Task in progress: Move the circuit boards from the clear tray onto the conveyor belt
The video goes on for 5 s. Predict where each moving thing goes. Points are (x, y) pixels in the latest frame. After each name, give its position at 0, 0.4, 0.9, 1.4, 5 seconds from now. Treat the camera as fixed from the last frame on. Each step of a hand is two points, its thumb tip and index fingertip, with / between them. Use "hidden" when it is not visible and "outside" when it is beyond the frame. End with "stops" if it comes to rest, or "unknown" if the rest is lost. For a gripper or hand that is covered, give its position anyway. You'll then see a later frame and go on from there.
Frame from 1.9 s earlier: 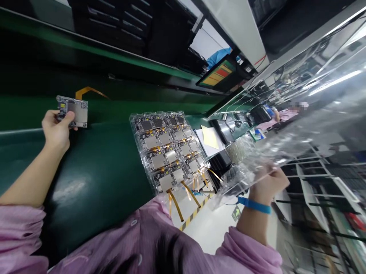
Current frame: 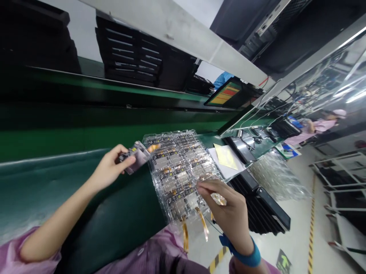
circuit board with orange ribbon: (135, 158) (158, 184) (165, 162) (158, 143) (156, 142)
left hand: (135, 157)/(127, 158) (157, 185)/(150, 186) (156, 175)/(156, 164) (158, 191)/(165, 184) (100, 153)/(101, 144)
right hand: (197, 186)/(194, 184) (174, 175)/(175, 180) (180, 153)/(179, 158) (165, 140)/(166, 144) unknown

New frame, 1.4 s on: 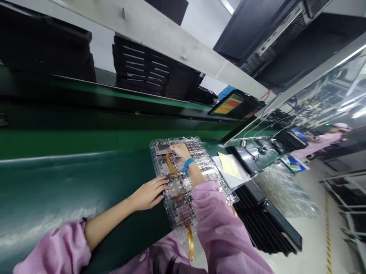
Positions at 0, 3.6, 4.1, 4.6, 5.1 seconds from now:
circuit board with orange ribbon: hidden (90, 144) (90, 144) (90, 144) (107, 140)
left hand: (163, 196)/(170, 189) (112, 155)/(112, 147) outside outside (84, 223)/(84, 228)

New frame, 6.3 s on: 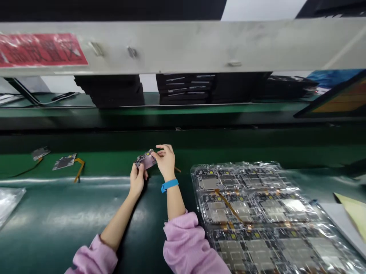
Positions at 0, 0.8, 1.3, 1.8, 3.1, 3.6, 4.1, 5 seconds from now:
circuit board with orange ribbon: (146, 160) (166, 151) (236, 177) hidden (226, 180) (229, 182) stops
circuit board with orange ribbon: (65, 161) (65, 161) (65, 161) (65, 161) (65, 161) (65, 161) (65, 161) (140, 154)
left hand: (144, 163)/(144, 165) (149, 174)/(165, 175) (152, 171)/(167, 178) (153, 175)/(167, 180) unknown
right hand: (152, 153)/(154, 149) (177, 145)/(177, 142) (243, 174)/(244, 174) unknown

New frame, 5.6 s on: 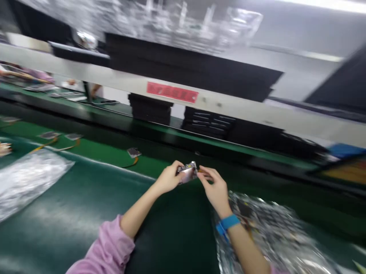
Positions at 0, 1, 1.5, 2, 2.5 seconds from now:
circuit board with orange ribbon: (188, 173) (272, 224) (276, 225) (273, 226) (272, 226)
left hand: (184, 173)/(184, 168) (188, 200)/(184, 198) (186, 200)/(184, 199) (186, 199)/(184, 199) (171, 180)/(170, 177)
right hand: (200, 173)/(200, 169) (281, 221)/(283, 226) (270, 219)/(277, 220) (260, 222)/(274, 216) (262, 225)/(271, 217)

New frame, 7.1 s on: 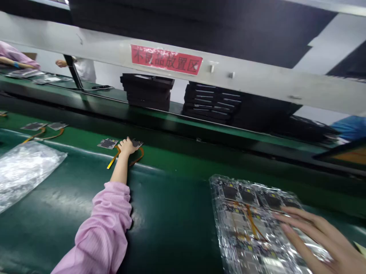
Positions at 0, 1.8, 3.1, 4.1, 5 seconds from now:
circuit board with orange ribbon: (135, 143) (242, 231) (238, 229) stops
circuit board with orange ribbon: (108, 143) (108, 143) (148, 156) (288, 229) (252, 231)
left hand: (138, 148)/(128, 139) (220, 195)/(216, 188) (156, 152)/(153, 149) (233, 237)/(237, 228) (217, 234)/(225, 233)

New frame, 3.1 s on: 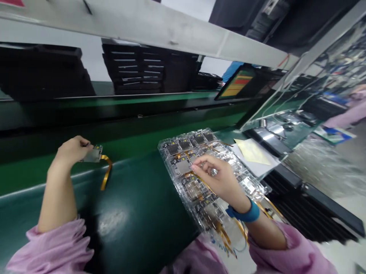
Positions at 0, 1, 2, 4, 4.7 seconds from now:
circuit board with orange ribbon: (93, 154) (205, 149) (194, 162) hidden hidden
circuit board with orange ribbon: hidden hidden hidden (117, 197) (202, 180)
left hand: (94, 145)/(87, 145) (179, 176)/(181, 168) (173, 180)/(179, 175) (177, 160)/(170, 156) (180, 186)/(173, 178)
right hand: (193, 164)/(193, 166) (214, 145)/(215, 150) (202, 159)/(206, 164) (202, 161)/(204, 151) (209, 163)/(205, 165)

